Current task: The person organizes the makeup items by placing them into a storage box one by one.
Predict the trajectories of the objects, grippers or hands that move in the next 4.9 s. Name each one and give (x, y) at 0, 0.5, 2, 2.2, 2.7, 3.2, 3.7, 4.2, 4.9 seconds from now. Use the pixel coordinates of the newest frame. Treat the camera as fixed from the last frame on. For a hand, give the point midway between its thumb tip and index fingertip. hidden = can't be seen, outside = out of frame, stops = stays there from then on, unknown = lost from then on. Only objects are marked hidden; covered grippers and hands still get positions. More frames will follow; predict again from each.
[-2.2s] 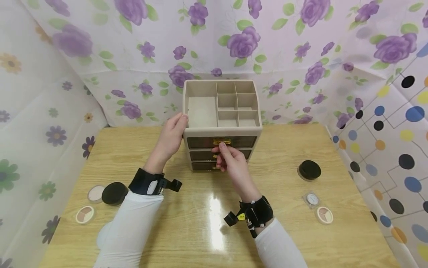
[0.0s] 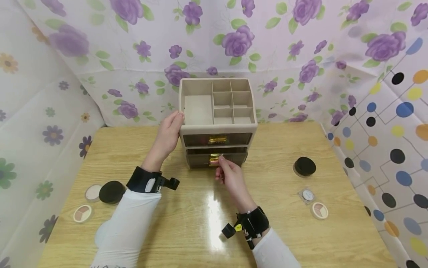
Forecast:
clear drawer with gold handle: (216, 157) (216, 160) (219, 168) stops
right hand: (215, 162) (215, 169) (216, 185) (217, 186) (218, 188) (238, 190) (289, 158) (292, 161) (292, 161)

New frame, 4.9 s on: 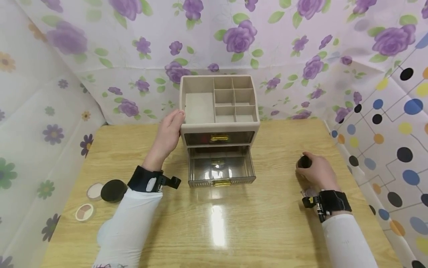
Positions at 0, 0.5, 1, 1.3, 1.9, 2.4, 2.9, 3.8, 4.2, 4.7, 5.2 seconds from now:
round jar with black lid: (308, 164) (307, 164) (288, 160) (266, 159) (230, 162) (229, 167) (223, 170) (207, 173) (206, 173) (203, 176) (203, 176)
right hand: (295, 160) (293, 159) (277, 154) (258, 154) (218, 157) (217, 162) (212, 165) (197, 169) stops

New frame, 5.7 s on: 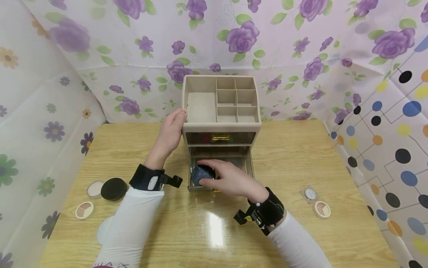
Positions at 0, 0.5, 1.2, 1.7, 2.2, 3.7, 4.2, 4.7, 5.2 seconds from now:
round jar with black lid: (114, 189) (114, 189) (114, 189) (114, 189) (114, 189) (117, 190) (126, 178) (149, 167) (199, 167)
left hand: (184, 116) (184, 116) (184, 117) (172, 122) (129, 162) (126, 188) (136, 173) (158, 161) (205, 166)
right hand: (197, 169) (212, 155) (251, 116) stops

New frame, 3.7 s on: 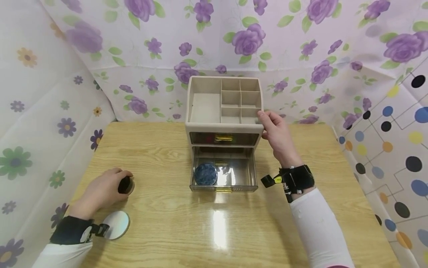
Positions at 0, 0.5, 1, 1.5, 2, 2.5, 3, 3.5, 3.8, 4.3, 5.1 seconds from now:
round jar with black lid: (123, 185) (131, 174) (153, 165) (201, 167) (229, 168) (240, 171) (241, 173) stops
left hand: (131, 184) (141, 170) (163, 159) (207, 166) (236, 167) (247, 168) (246, 168) (247, 168) (246, 168) (239, 171) (178, 172)

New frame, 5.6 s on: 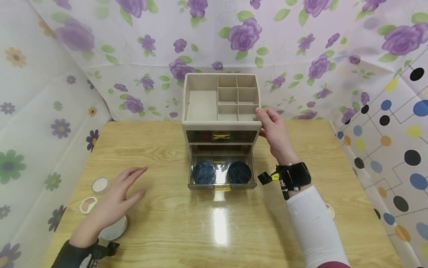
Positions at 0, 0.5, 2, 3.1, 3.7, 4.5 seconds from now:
round pale blue iridescent compact: (114, 227) (114, 227) (117, 224) (120, 216) (141, 199) (209, 170)
left hand: (147, 178) (136, 207) (125, 224) (128, 216) (151, 195) (216, 167)

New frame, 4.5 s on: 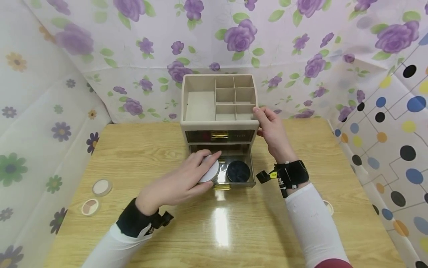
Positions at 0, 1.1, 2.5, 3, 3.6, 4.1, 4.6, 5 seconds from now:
round pale blue iridescent compact: (207, 169) (219, 158) stops
left hand: (214, 166) (224, 158) (224, 157) (220, 154) (206, 159) (210, 193) (223, 199) (221, 192)

